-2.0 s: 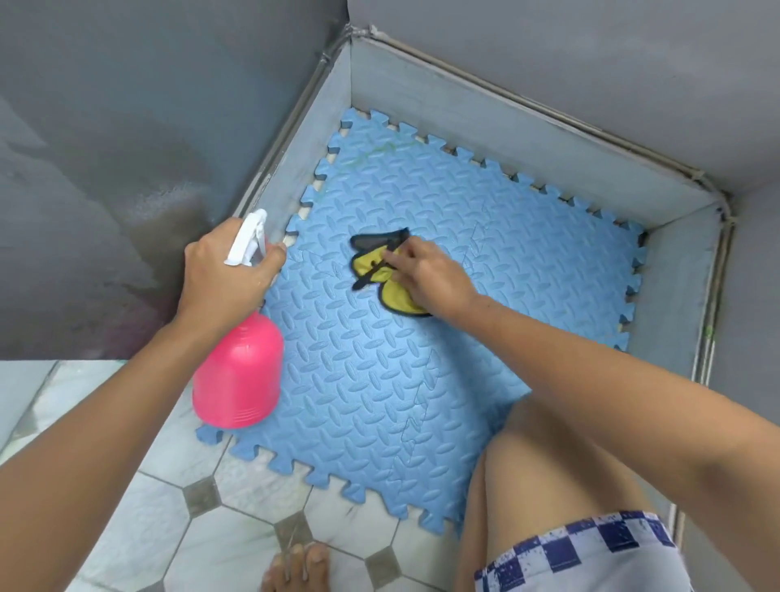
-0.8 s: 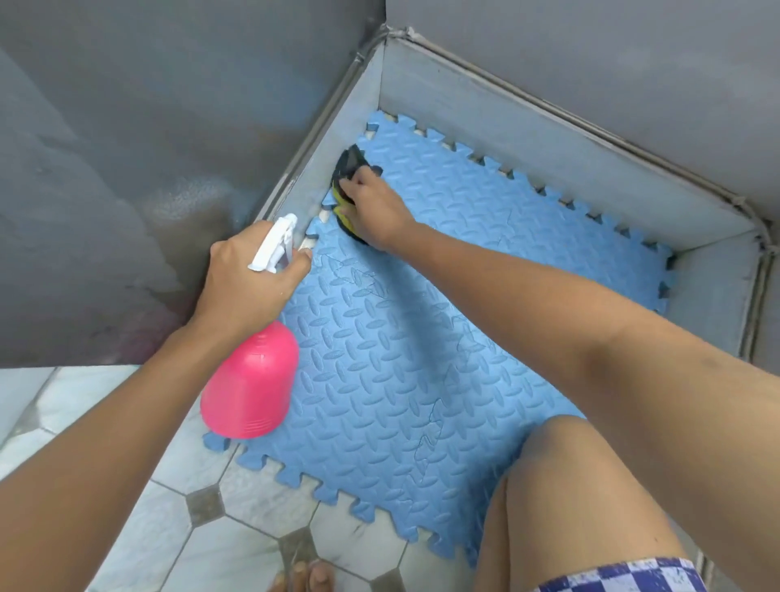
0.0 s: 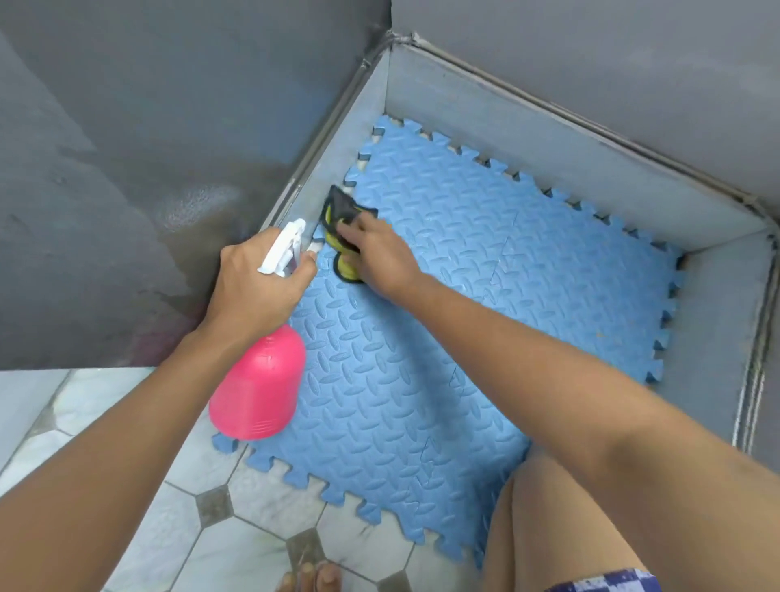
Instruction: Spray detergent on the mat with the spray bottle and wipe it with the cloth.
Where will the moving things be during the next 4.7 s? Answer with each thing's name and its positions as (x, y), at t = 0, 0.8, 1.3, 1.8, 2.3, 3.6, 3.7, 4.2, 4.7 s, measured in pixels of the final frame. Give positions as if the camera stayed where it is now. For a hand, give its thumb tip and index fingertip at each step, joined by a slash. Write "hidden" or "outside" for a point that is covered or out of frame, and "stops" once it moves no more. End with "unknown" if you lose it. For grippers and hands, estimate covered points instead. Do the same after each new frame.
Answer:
pink spray bottle: (258, 376) (284, 335) (272, 333) (278, 340) (263, 366) (112, 464) (94, 441) (96, 375) (111, 384)
yellow and black cloth: (345, 232) (641, 279) (512, 192) (503, 262) (525, 203) (276, 373) (271, 386) (272, 389) (291, 369)
left hand: (307, 251)/(285, 268) (384, 230)/(350, 244) (349, 218)/(324, 233) (357, 222)/(323, 243) (347, 259)/(328, 272) (52, 406)/(59, 382) outside outside (52, 442)/(26, 474)
right hand: (354, 257)/(342, 233) (649, 281)/(666, 266) (510, 220)/(518, 193) (524, 277)/(510, 250) (526, 227)/(530, 208) (289, 392)/(267, 367) (285, 404)/(263, 380) (285, 404)/(262, 374) (308, 385)/(292, 364)

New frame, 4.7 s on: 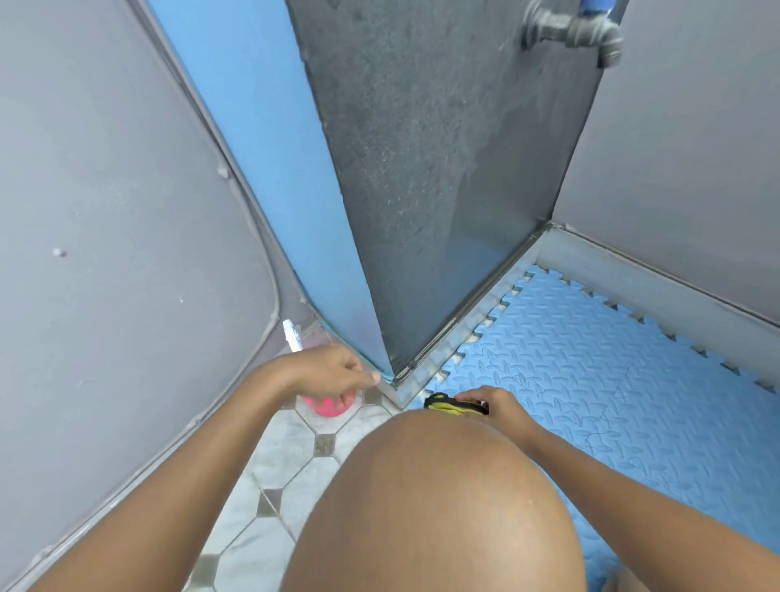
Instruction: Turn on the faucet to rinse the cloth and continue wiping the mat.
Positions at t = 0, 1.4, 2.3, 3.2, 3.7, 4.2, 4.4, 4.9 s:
yellow and black cloth: (455, 405) (635, 227) (640, 223) (639, 232) (592, 312) (604, 350) (531, 359) (629, 406)
blue faucet handle: (597, 5) (587, 23) (600, 18) outside outside hidden hidden hidden
left hand: (379, 375)/(352, 392) outside outside outside/(587, 14) (700, 180)/(673, 178) (454, 411)/(437, 387) (442, 418)/(438, 377) (441, 423)/(438, 375)
right hand: (464, 419)/(455, 403) (633, 188)/(632, 173) (642, 181)/(640, 169) (638, 195)/(636, 183) (591, 284)/(595, 274) (606, 364)/(617, 350) (531, 383)/(530, 362) (636, 412)/(625, 394)

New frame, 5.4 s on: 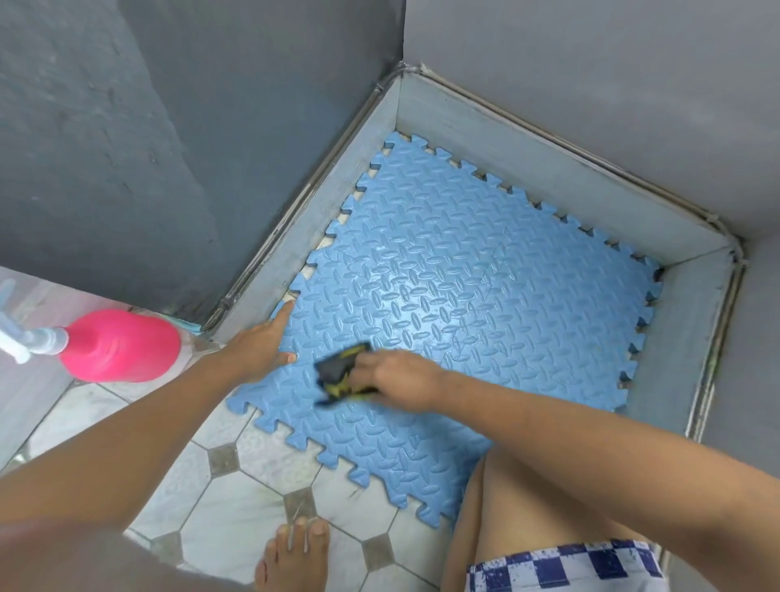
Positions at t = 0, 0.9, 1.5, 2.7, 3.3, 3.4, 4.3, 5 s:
yellow and black cloth: (344, 373) (321, 273) (395, 183) (366, 288) (537, 265) (464, 283) (579, 359) (576, 398)
left hand: (296, 357)/(291, 296) (297, 353)/(289, 298) (298, 353)/(293, 294) (295, 355)/(292, 296) (294, 356)/(292, 295) (294, 356)/(292, 295) (297, 353)/(293, 293) (314, 340)/(290, 293)
right hand: (363, 397)/(343, 390) (338, 274)/(321, 265) (396, 198)/(394, 191) (387, 308)/(371, 290) (534, 288)/(536, 275) (457, 305)/(457, 297) (589, 364)/(599, 346) (581, 395)/(569, 357)

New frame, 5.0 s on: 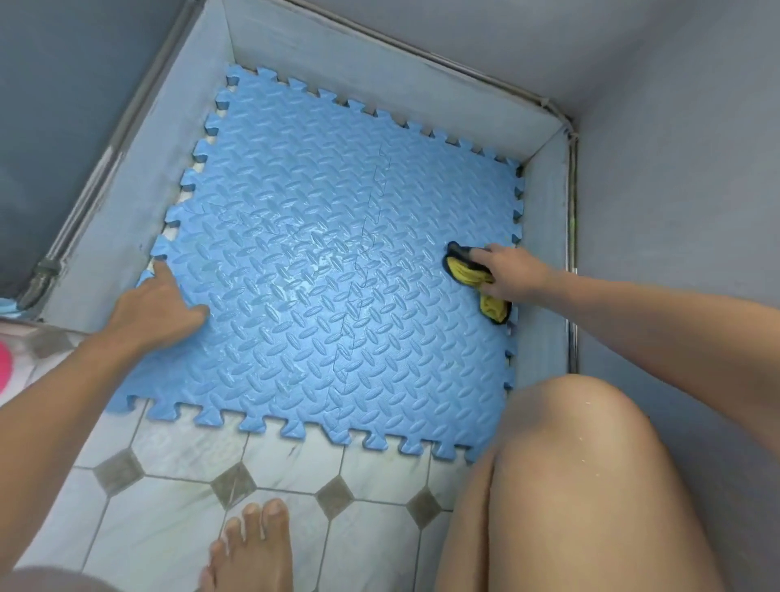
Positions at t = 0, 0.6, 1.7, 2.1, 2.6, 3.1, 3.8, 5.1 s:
yellow and black cloth: (477, 281) (461, 215) (478, 186) (245, 217) (219, 320) (12, 395) outside outside
blue foam puzzle mat: (344, 262) (344, 262) (344, 262) (344, 262) (344, 262) (344, 262) (344, 262) (366, 263)
left hand: (202, 307)/(155, 264) (205, 305)/(155, 257) (194, 314)/(159, 254) (194, 313)/(158, 252) (179, 332)/(174, 293) (69, 365)/(85, 366) (55, 388)/(38, 387) (217, 287)/(152, 272)
right hand: (483, 287)/(466, 257) (469, 217)/(465, 199) (488, 195)/(501, 193) (274, 244)/(269, 234) (271, 324)/(252, 301) (124, 368)/(69, 346) (186, 362)/(159, 359) (316, 313)/(313, 308)

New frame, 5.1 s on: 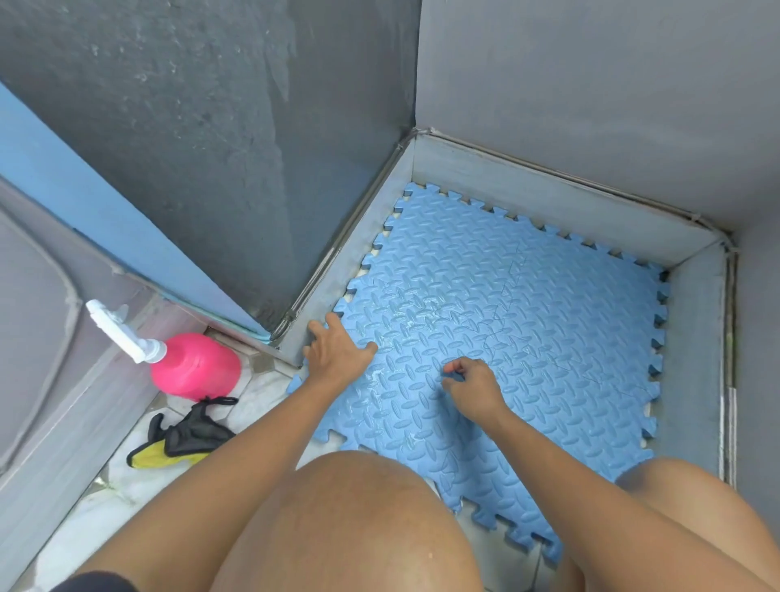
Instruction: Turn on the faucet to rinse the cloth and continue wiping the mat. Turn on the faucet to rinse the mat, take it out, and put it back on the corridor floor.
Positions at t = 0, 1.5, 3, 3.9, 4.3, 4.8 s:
blue foam puzzle mat: (497, 344) (409, 226) (407, 218) (362, 193) (385, 196) (398, 180)
left hand: (377, 343)/(336, 325) (292, 31)/(231, 92) (270, 18)/(236, 81) (302, 54)/(256, 103) (301, 45)/(256, 98) (297, 35)/(265, 91)
right hand: (446, 379)/(444, 374) outside (261, 91)/(296, 15) (454, 76)/(454, 96) (460, 207)/(476, 190) (268, 140)/(316, 88)

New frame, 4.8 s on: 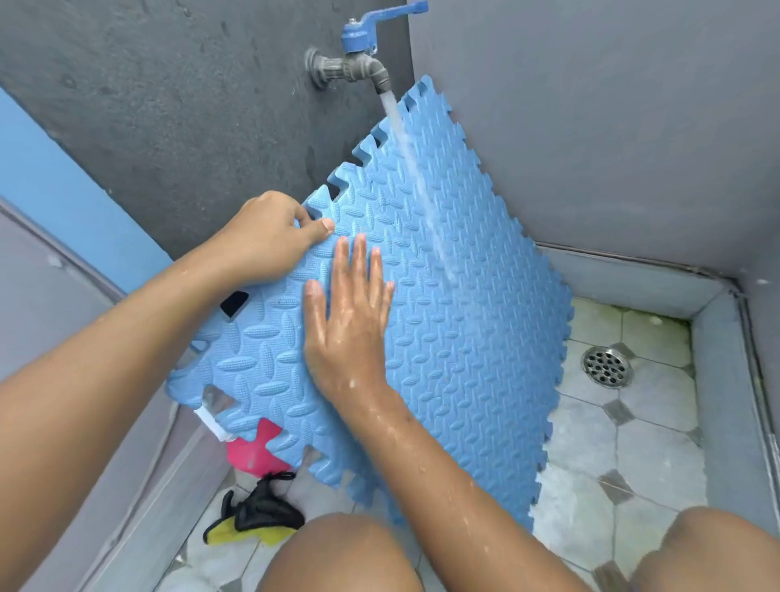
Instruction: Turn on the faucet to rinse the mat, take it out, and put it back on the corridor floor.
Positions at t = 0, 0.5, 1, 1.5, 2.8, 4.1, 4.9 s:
blue foam puzzle mat: (396, 317) (398, 331) (403, 345) (392, 336) (118, 573) hidden hidden
blue faucet handle: (379, 20) (379, 20) outside (347, 15) outside hidden hidden
left hand: (334, 218)/(315, 252) (335, 216)/(310, 249) (330, 215)/(298, 250) (331, 218)/(300, 251) outside unknown
right hand: (319, 284)/(347, 243) (485, 340)/(506, 329) outside/(405, 52) outside/(387, 64) (454, 329)/(421, 312) unknown

